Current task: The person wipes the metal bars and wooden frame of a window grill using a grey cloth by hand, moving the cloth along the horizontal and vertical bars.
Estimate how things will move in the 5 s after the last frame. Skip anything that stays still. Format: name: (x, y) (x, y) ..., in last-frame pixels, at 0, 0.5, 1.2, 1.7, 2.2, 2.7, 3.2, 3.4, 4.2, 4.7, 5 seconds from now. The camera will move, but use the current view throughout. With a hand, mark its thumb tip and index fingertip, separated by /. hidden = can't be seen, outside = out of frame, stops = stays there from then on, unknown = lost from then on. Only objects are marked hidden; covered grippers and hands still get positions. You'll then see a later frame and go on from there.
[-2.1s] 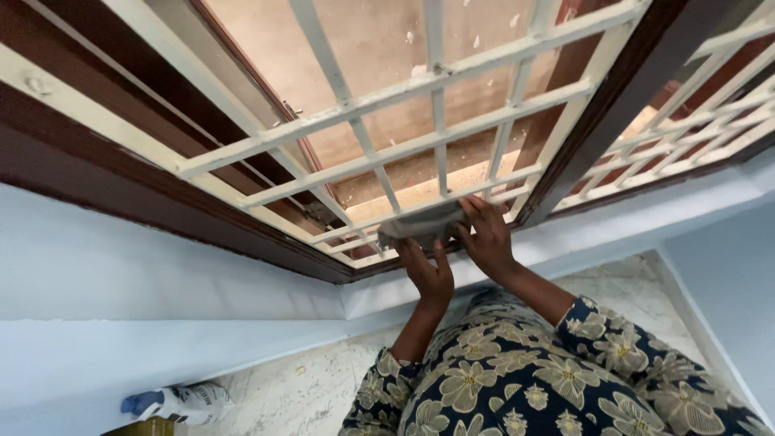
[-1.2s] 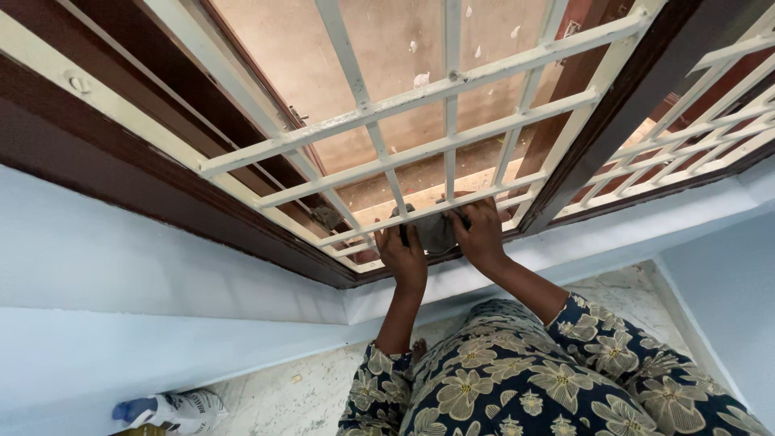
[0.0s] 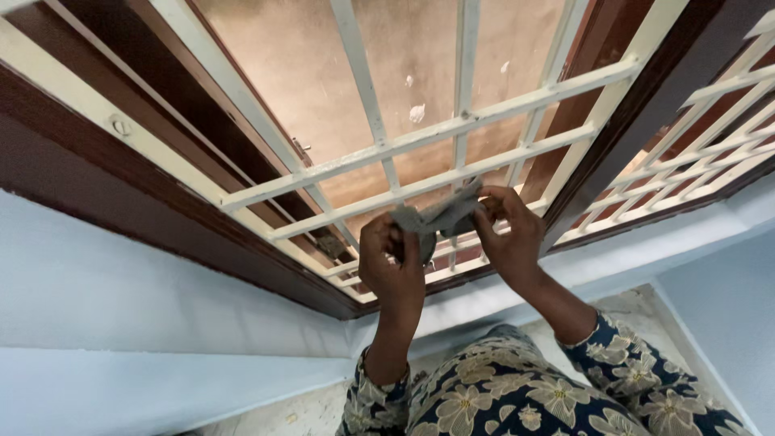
grey cloth: (438, 218) (440, 214) (439, 227) (451, 201) (470, 216) (483, 217) (481, 225) (460, 210) (441, 229) (444, 203) (449, 203)
left hand: (407, 228)/(389, 216) (424, 202)/(396, 188) (421, 217)/(402, 207) (420, 182)/(419, 172) (428, 188)/(429, 182) (436, 196)/(421, 176) (436, 201)/(411, 183) (426, 200)/(420, 175) (422, 216)/(398, 197) (411, 193)/(397, 170) (415, 190)/(411, 169)
right hand: (473, 209)/(481, 190) (460, 185)/(464, 161) (457, 221)/(465, 202) (469, 175)/(470, 161) (496, 201)/(500, 180) (519, 194)/(522, 185) (523, 179)/(519, 167) (483, 194)/(494, 165) (461, 222)/(467, 199) (467, 188)/(464, 166) (472, 173)/(468, 165)

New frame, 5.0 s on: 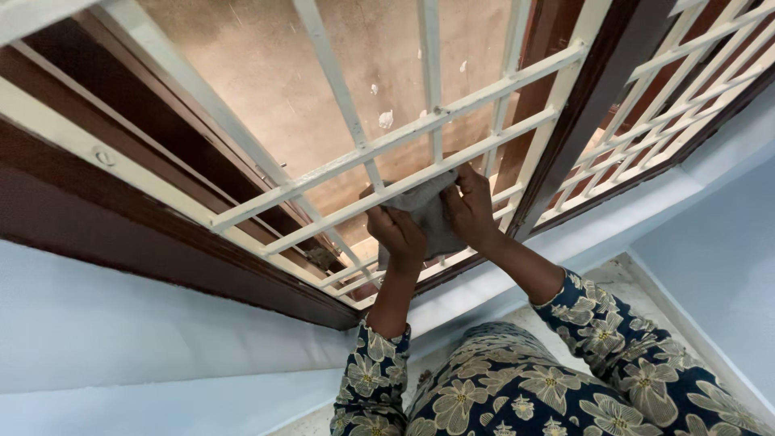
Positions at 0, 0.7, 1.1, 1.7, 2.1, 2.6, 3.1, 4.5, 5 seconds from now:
grey cloth: (424, 211) (421, 203) (438, 197) (450, 179) (453, 194) (450, 203) (442, 225) (385, 226) (387, 214)
left hand: (388, 203)/(382, 182) (412, 212)/(386, 185) (456, 225)/(426, 199) (422, 167)/(423, 151) (424, 189)/(421, 172) (433, 213)/(424, 199) (405, 258)/(402, 252) (369, 238)/(341, 222) (363, 224)/(342, 218)
right hand: (442, 179)/(437, 172) (436, 203)/(446, 186) (474, 188)/(479, 174) (468, 146)/(460, 129) (476, 170)/(464, 155) (469, 195)/(474, 173) (459, 215)/(459, 192) (406, 223)/(404, 208) (408, 209)/(402, 190)

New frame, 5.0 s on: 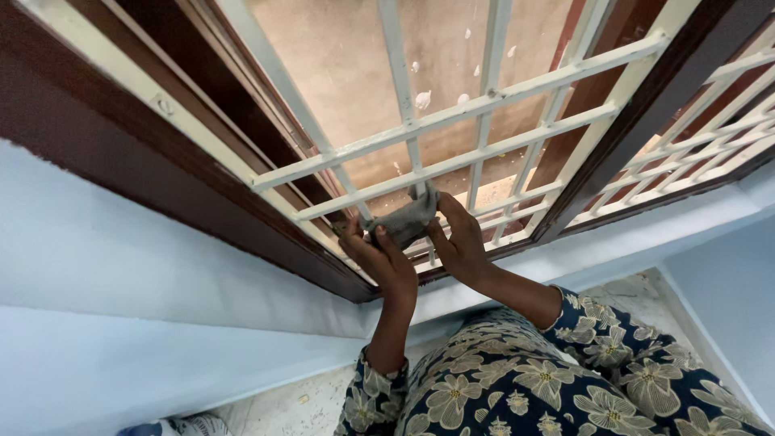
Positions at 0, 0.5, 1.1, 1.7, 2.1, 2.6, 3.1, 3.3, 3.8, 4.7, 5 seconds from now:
grey cloth: (406, 219) (404, 227) (371, 255) (334, 269) (326, 277) (359, 261) (405, 224) (411, 222) (422, 218) (432, 217) (430, 209)
left hand: (380, 227)/(360, 218) (363, 226)/(368, 214) (344, 252)/(338, 248) (310, 272)/(294, 264) (305, 281)/(273, 272) (349, 269)/(319, 255) (371, 227)/(363, 206) (388, 223)/(381, 206) (430, 236)/(391, 202) (433, 240)/(398, 208) (419, 227)/(394, 198)
right hand: (429, 216)/(424, 196) (424, 214)/(415, 201) (389, 252)/(390, 234) (353, 271)/(359, 264) (353, 290)/(351, 265) (395, 273)/(391, 250) (418, 215)/(408, 203) (422, 214)/(415, 194) (439, 210)/(435, 189) (451, 211)/(475, 183) (450, 192)/(445, 180)

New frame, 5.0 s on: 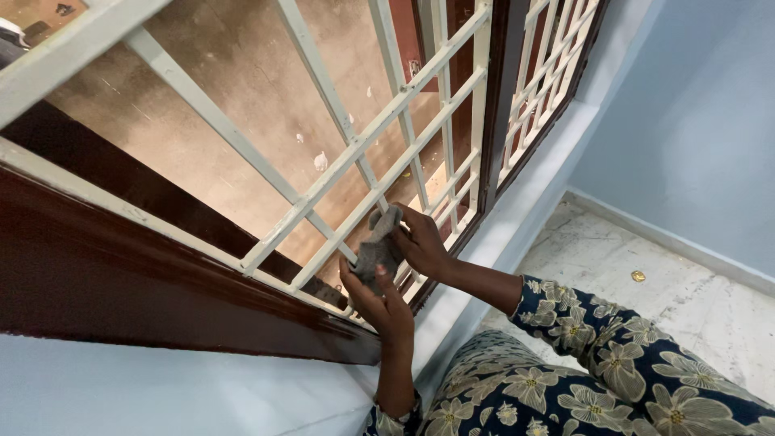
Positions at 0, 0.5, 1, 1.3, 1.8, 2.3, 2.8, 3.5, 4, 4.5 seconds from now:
grey cloth: (379, 247) (387, 251) (379, 223) (390, 225) (380, 264) (466, 236) (500, 76) (496, 147) (478, 232) (480, 227)
left hand: (377, 267)/(346, 254) (351, 267)/(347, 245) (333, 235)/(330, 217) (390, 247)/(353, 243) (388, 283)/(367, 282) (462, 264)/(464, 255) (497, 120)/(497, 93) (500, 188)/(493, 163) (484, 269)/(475, 247) (466, 258)/(475, 240)
right hand: (387, 226)/(379, 218) (398, 233)/(397, 222) (484, 222)/(484, 192) (536, 219)/(541, 194) (422, 267)/(400, 260) (479, 247)/(472, 230) (515, 91)/(520, 51) (507, 164)/(512, 150) (488, 244)/(489, 231) (478, 218)/(485, 195)

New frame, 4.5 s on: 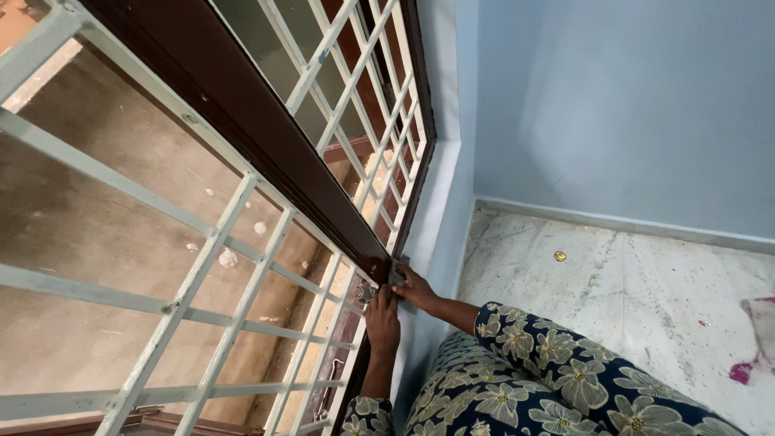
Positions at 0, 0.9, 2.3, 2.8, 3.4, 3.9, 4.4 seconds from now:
grey cloth: (390, 280) (454, 289) (432, 285) (433, 295) (422, 292) (447, 274) (401, 338)
left hand: (389, 310)/(393, 289) (435, 301)/(427, 295) (432, 321)/(431, 304) (438, 329)/(426, 319) (430, 315)/(415, 311) (446, 289)/(436, 278) (389, 364)/(364, 362)
right hand: (378, 279)/(381, 252) (472, 262)/(475, 264) (441, 313)/(430, 302) (450, 302)/(437, 308) (433, 299)/(424, 300) (464, 283)/(451, 279) (410, 313)/(401, 321)

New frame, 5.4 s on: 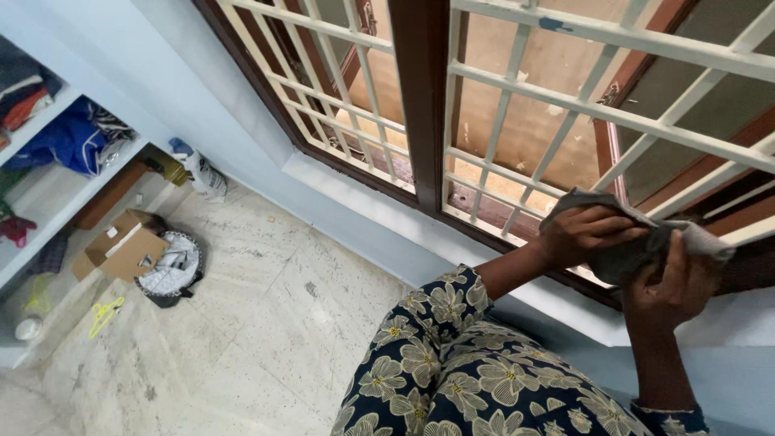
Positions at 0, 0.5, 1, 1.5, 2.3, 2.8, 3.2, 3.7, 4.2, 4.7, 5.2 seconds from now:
grey cloth: (638, 242) (634, 241) (521, 186) (493, 173) (641, 234) (654, 242) (609, 228) (502, 195) (485, 198) (488, 201) (553, 228)
left hand: (615, 246)/(643, 231) (606, 238)/(635, 230) (495, 183)/(509, 168) (482, 170)/(482, 154) (623, 240)/(649, 225) (620, 237)/(652, 232) (577, 220)/(602, 216) (470, 191)/(490, 177) (460, 191)/(472, 179) (466, 199)/(478, 185) (526, 227)/(539, 216)
right hand: (653, 258)/(670, 240) (633, 249)/(642, 238) (530, 197)/(528, 192) (510, 193)/(507, 185) (650, 246)/(660, 235) (663, 248)/(674, 241) (624, 236)/(628, 231) (517, 215)/(519, 208) (494, 220)/(493, 215) (508, 222)/(504, 213) (564, 249)/(559, 233)

